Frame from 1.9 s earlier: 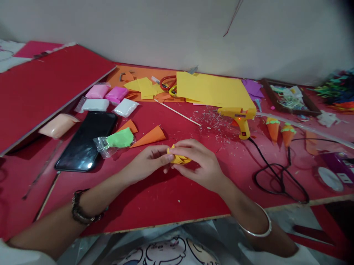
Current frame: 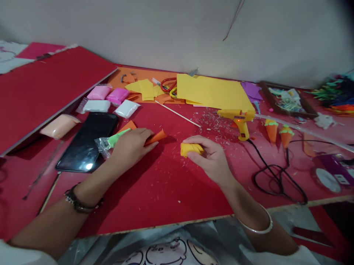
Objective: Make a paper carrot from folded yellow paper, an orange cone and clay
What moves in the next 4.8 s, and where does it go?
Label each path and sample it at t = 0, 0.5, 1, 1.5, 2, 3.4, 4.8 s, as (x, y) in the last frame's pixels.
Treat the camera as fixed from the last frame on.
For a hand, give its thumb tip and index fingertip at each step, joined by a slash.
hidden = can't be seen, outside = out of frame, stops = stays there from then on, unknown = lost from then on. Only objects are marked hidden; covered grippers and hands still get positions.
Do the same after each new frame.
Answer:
folded yellow paper: (191, 149) (193, 147) (191, 148) (190, 149) (189, 151) (188, 150) (184, 148)
orange paper cone: (157, 137) (168, 147) (171, 151) (172, 151) (172, 152) (172, 152) (167, 152)
left hand: (157, 143)/(151, 139) (162, 152)/(161, 147) (163, 156)/(163, 151) (164, 157)/(164, 153) (165, 157)/(164, 154) (164, 157)/(165, 155) (169, 157)/(171, 155)

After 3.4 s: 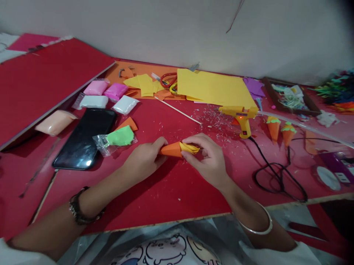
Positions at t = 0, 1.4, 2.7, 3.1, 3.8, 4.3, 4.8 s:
folded yellow paper: (189, 148) (184, 145) (180, 156) (171, 153) (175, 155) (169, 152) (169, 157)
orange paper cone: (171, 149) (166, 150) (166, 164) (162, 165) (162, 161) (160, 160) (168, 169)
left hand: (163, 154)/(164, 152) (168, 155)/(171, 152) (176, 178)/(180, 168) (174, 174)/(178, 168) (173, 170)/(180, 161) (174, 166)/(172, 161) (178, 177)/(172, 178)
right hand: (185, 151)/(182, 144) (192, 149)/(188, 140) (182, 166)/(183, 151) (180, 171)/(175, 164) (177, 172)/(172, 169) (183, 169)/(182, 154) (172, 174)/(167, 158)

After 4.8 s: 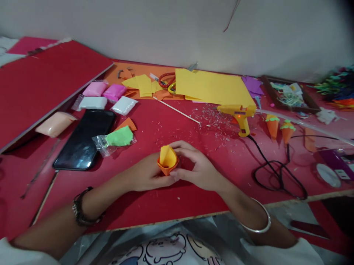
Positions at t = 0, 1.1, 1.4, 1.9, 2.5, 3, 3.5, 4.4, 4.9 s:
folded yellow paper: (168, 156) (166, 149) (168, 151) (171, 147) (174, 143) (173, 146) (171, 143) (175, 155) (163, 155)
orange paper cone: (166, 169) (178, 157) (180, 158) (181, 155) (183, 153) (182, 155) (181, 153) (183, 162) (173, 161)
left hand: (176, 176)/(171, 177) (162, 150)/(168, 138) (164, 150)/(170, 142) (166, 151)/(169, 137) (166, 151)/(169, 151) (166, 157)/(170, 157) (168, 156)/(169, 154) (174, 165)/(180, 149) (173, 166)/(174, 154)
right hand: (171, 173)/(166, 157) (171, 165)/(167, 155) (169, 168)/(167, 157) (171, 162)/(166, 151) (172, 158)/(166, 149) (170, 164)/(167, 149) (172, 160)/(170, 152) (172, 167)/(170, 154) (170, 164)/(168, 158)

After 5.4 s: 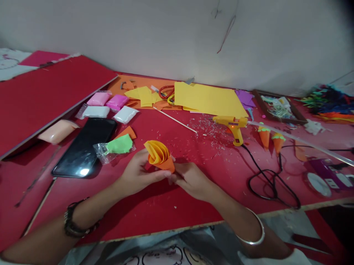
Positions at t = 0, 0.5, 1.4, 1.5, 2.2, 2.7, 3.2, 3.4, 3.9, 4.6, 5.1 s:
folded yellow paper: (157, 152) (160, 143) (147, 151) (147, 158) (150, 150) (178, 140) (181, 140) stops
orange paper cone: (168, 165) (167, 159) (157, 162) (155, 166) (161, 166) (184, 155) (184, 150) stops
green clay packet: (116, 146) (116, 146) (116, 146) (116, 146) (116, 146) (121, 144) (145, 159) (165, 161) (175, 149) (164, 168) (167, 156)
left hand: (168, 173)/(169, 166) (172, 172)/(174, 174) (167, 168)/(162, 163) (166, 172)/(159, 165) (160, 169)/(164, 132) (126, 151)/(125, 135) (143, 167)/(152, 147) (163, 172)/(173, 143) (178, 160)/(172, 109) (182, 190)/(178, 169) (174, 160)/(173, 151)
right hand: (167, 176)/(169, 182) (165, 175)/(172, 187) (164, 177)/(167, 179) (164, 178)/(164, 178) (163, 177)/(168, 179) (189, 171)/(197, 178) (186, 162)/(192, 165) (177, 169)/(176, 147) (183, 152)/(182, 143) (172, 170)/(172, 160) (180, 162)/(170, 156)

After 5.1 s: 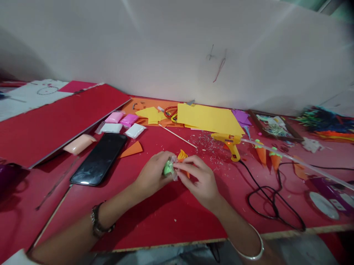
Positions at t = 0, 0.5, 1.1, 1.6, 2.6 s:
green clay packet: (170, 168) (172, 174) (172, 177) (173, 180) (152, 156)
left hand: (176, 172)/(176, 163) (170, 174)/(179, 156) (169, 175)/(183, 158) (171, 165)/(177, 154) (174, 163)/(187, 165)
right hand: (181, 174)/(173, 167) (173, 180)/(170, 172) (172, 187)/(170, 185) (180, 189)/(183, 195) (168, 195)/(163, 184)

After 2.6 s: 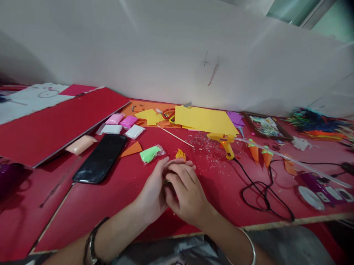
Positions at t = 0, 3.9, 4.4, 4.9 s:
left hand: (172, 159)/(184, 162) (158, 150)/(173, 140) (144, 149)/(165, 138) unknown
right hand: (167, 188)/(163, 179) (145, 221)/(147, 162) (142, 211)/(134, 166) (149, 179)/(140, 149)

